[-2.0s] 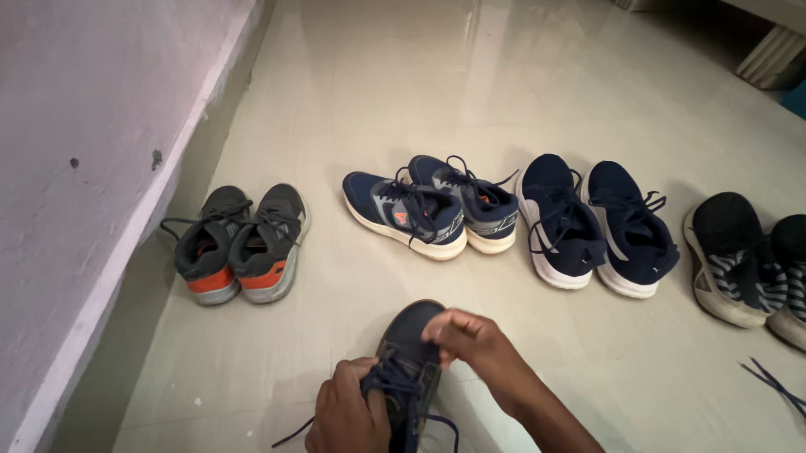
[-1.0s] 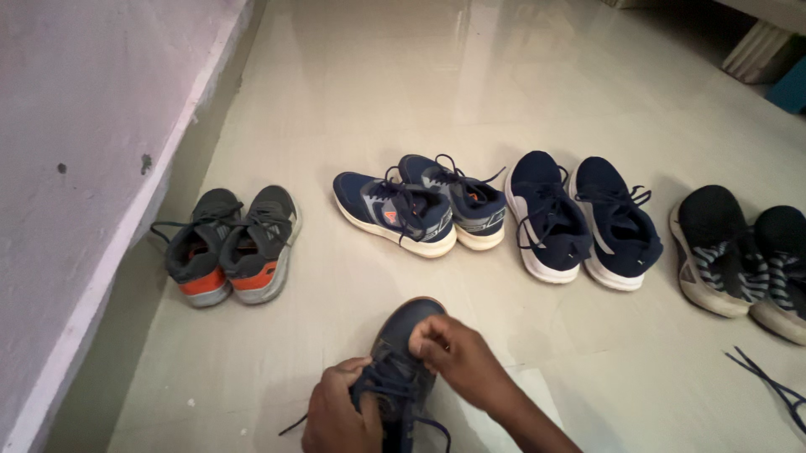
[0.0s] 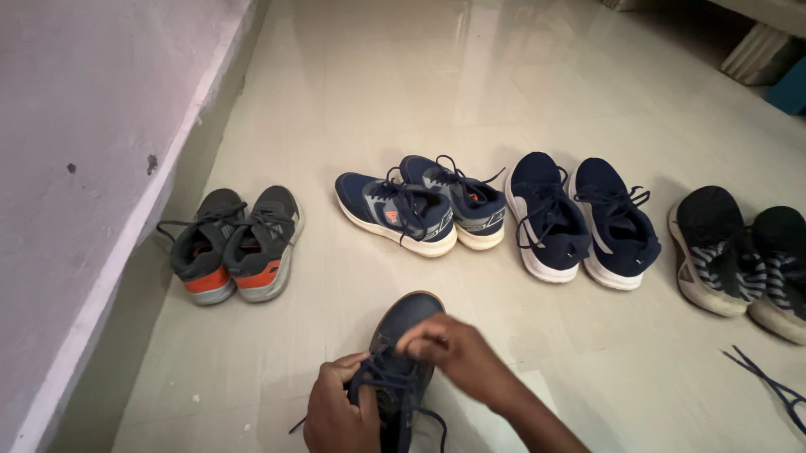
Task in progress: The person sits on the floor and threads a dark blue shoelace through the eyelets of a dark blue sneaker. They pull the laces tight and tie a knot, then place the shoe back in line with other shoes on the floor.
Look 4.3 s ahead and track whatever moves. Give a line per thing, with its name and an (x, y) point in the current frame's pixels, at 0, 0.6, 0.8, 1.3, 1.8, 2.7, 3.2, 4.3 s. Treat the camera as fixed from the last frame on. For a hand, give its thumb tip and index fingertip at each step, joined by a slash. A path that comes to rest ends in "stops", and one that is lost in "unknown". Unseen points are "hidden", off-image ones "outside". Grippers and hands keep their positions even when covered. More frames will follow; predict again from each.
left hand: (363, 374)/(356, 375) (368, 377)/(359, 376) (364, 375)/(353, 373) (362, 371)/(351, 374) (367, 365)/(356, 365) (381, 371)/(364, 357) stops
right hand: (415, 346)/(407, 351) (385, 379)/(389, 373) (389, 382)/(391, 382) (387, 388)/(387, 369) (408, 338)/(396, 349) (395, 376)/(395, 348) (392, 375)/(392, 380) (402, 363)/(404, 359)

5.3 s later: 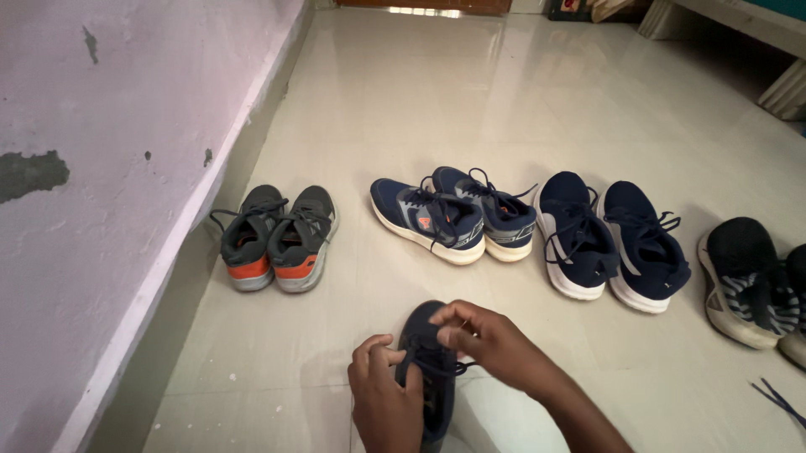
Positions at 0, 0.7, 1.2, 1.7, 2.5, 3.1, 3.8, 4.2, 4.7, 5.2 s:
dark blue sneaker with tan patch: (427, 374) (425, 373) (425, 372) (423, 372) (413, 359) (410, 346) (420, 355) (417, 362) (413, 342) (407, 361)
dark blue shoelace: (435, 356) (411, 348) (435, 351) (440, 351) (416, 348) (423, 336) (414, 299) (415, 294) (421, 295) (407, 314)
left hand: (414, 368)/(397, 351) (412, 364)/(395, 353) (406, 360)/(388, 350) (381, 363)/(375, 361) (387, 366)/(386, 357) (370, 327)/(371, 333) (401, 279)/(410, 293) (408, 280)/(413, 296) (417, 288)/(421, 302) (402, 290)/(411, 308)
right hand: (440, 335)/(431, 331) (431, 373)/(430, 359) (472, 345)/(455, 335) (470, 371)/(473, 343) (445, 367)/(441, 367) (499, 326)/(501, 332) (436, 309)/(422, 299) (411, 322)/(409, 318) (421, 304)/(419, 295) (443, 331)/(443, 336)

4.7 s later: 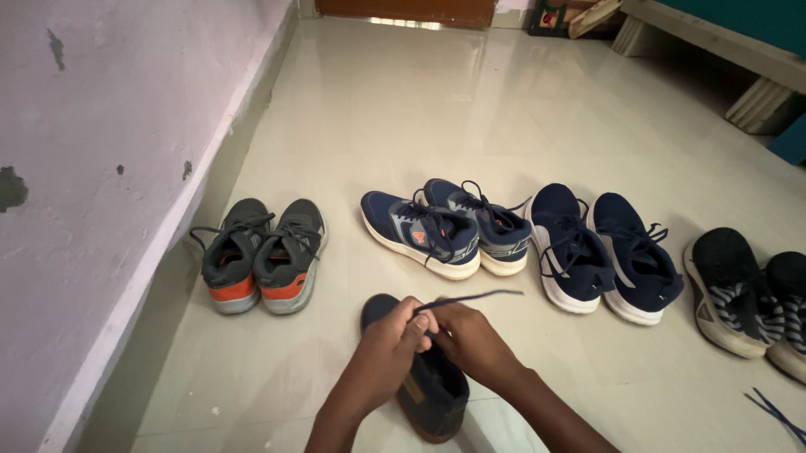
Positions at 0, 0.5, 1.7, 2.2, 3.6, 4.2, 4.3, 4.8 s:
dark blue sneaker with tan patch: (418, 371) (412, 391) (418, 411) (431, 416) (442, 423) (453, 428) (458, 428) (458, 440)
dark blue shoelace: (426, 321) (411, 341) (424, 383) (436, 377) (447, 367) (448, 374) (453, 379) (465, 399)
left hand: (423, 316)/(426, 329) (406, 316)/(416, 335) (378, 401)/(377, 400) (377, 356)/(408, 370) (442, 360)/(446, 357) (435, 370)/(437, 365) (442, 374)/(443, 363) (440, 411)/(459, 390)
right hand: (426, 330)/(422, 320) (449, 359)/(449, 363) (470, 394)/(457, 387) (490, 354)/(485, 372) (452, 366)/(453, 359) (453, 377)/(456, 369) (460, 378)/(456, 357) (469, 376)/(470, 391)

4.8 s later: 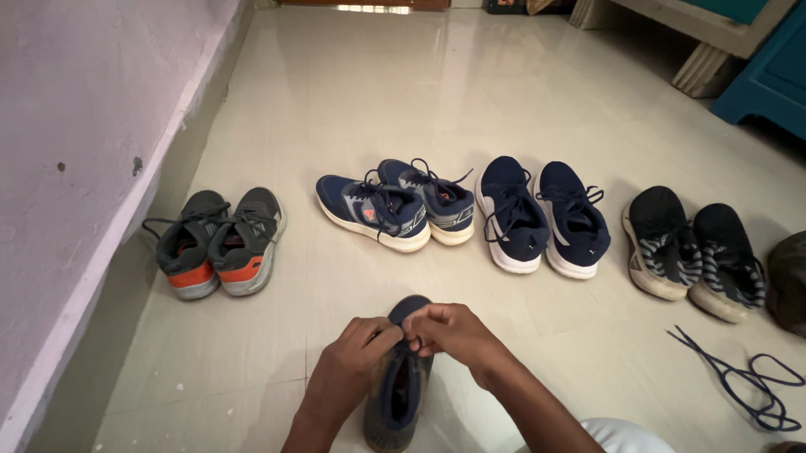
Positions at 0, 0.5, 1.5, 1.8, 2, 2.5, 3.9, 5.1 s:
dark blue sneaker with tan patch: (399, 375) (405, 372) (409, 371) (411, 365) (414, 362) (413, 360) (409, 367) (408, 373)
left hand: (383, 353)/(399, 333) (368, 345)/(368, 337) (410, 368)/(393, 328) (423, 364)/(404, 341) (418, 367)/(405, 343) (424, 356)/(409, 339) (424, 354)/(405, 340) (375, 327)/(390, 342)
right hand: (410, 322)/(412, 335) (445, 320)/(436, 327) (441, 325)/(432, 321) (423, 348)/(419, 343) (424, 353)/(421, 344) (424, 340)/(424, 343) (430, 327)/(428, 333) (448, 335)/(451, 325)

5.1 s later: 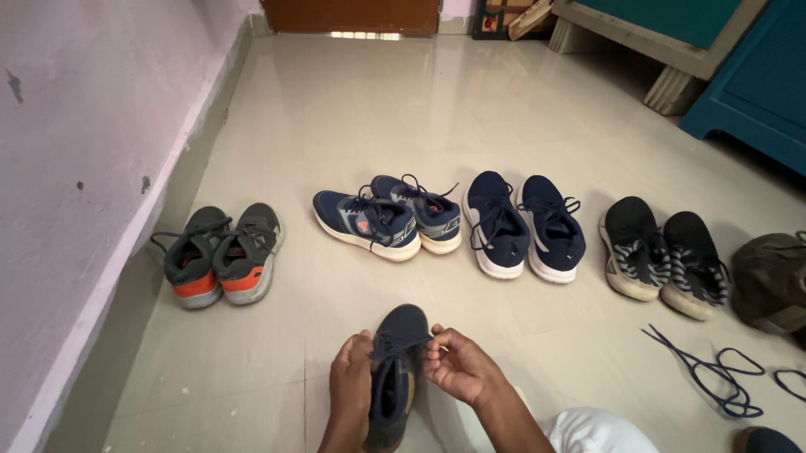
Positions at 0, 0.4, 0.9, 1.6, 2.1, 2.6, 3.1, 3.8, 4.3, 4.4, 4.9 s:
dark blue sneaker with tan patch: (395, 376) (387, 376) (391, 373) (395, 362) (464, 290) (707, 415) (718, 414) stops
dark blue sneaker with tan patch: (771, 442) (771, 442) (771, 442) (771, 442) (771, 442) (771, 442) (771, 442) (680, 304) (394, 371) (384, 378) (351, 357)
dark blue shoelace: (398, 347) (391, 350) (392, 337) (397, 337) (491, 286) (787, 405) outside outside hidden hidden hidden
dark blue shoelace: (715, 372) (715, 372) (715, 372) (715, 372) (715, 372) (715, 372) (715, 372) (715, 372) (716, 345) (666, 296) (374, 309)
left hand: (363, 332)/(377, 346) (352, 329)/(363, 350) (343, 337)/(360, 343) (331, 339)/(346, 345) (465, 316)/(437, 290) (747, 439)/(662, 420) outside (688, 293)/(678, 268) (358, 357)/(368, 346) (357, 357)/(368, 350) (364, 365)/(341, 351)
right hand: (433, 339)/(435, 329) (433, 348)/(426, 339) (433, 328)/(428, 328) (458, 327)/(462, 318) (486, 342)/(498, 301) (751, 451)/(739, 438) outside (777, 326)/(772, 324) (669, 292)/(666, 294) (659, 258)/(657, 262) (443, 282)/(442, 281)

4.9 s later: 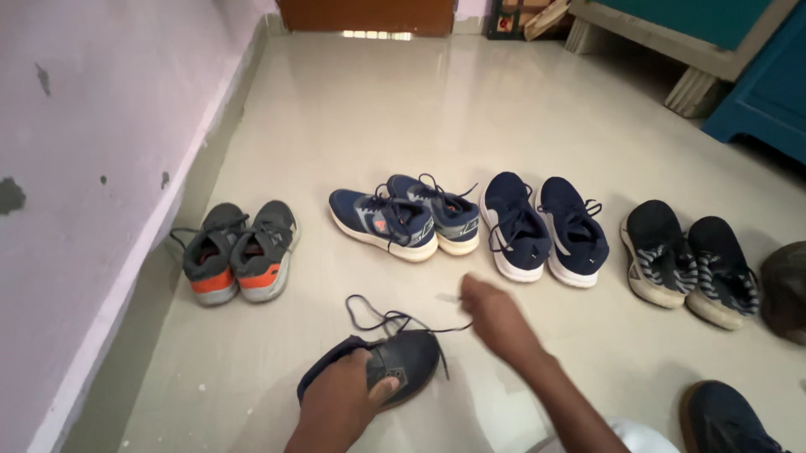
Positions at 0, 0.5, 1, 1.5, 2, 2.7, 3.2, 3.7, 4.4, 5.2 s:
dark blue sneaker with tan patch: (374, 372) (359, 374) (371, 384) (355, 362) (361, 355) (368, 353) (365, 361) (349, 354) stops
dark blue shoelace: (401, 325) (503, 348) (504, 345) (501, 332) (500, 330) (508, 351) (495, 360) (371, 338) (421, 337) (433, 340)
left hand: (390, 383)/(366, 366) (356, 376)/(350, 348) (356, 369)/(359, 341) (338, 357)/(343, 343) (352, 345)/(352, 329) (376, 343)/(370, 336) (334, 315)/(335, 330) outside (192, 320)/(203, 304) (353, 373)/(355, 345)
right hand: (473, 300)/(473, 299) (381, 316)/(379, 317) (385, 343)/(380, 345) (391, 327)/(388, 330) (393, 332)/(388, 330) (389, 338)/(388, 336) (378, 382)/(395, 332) (421, 366)/(425, 353) (514, 344)/(485, 349) (593, 274)/(586, 279)

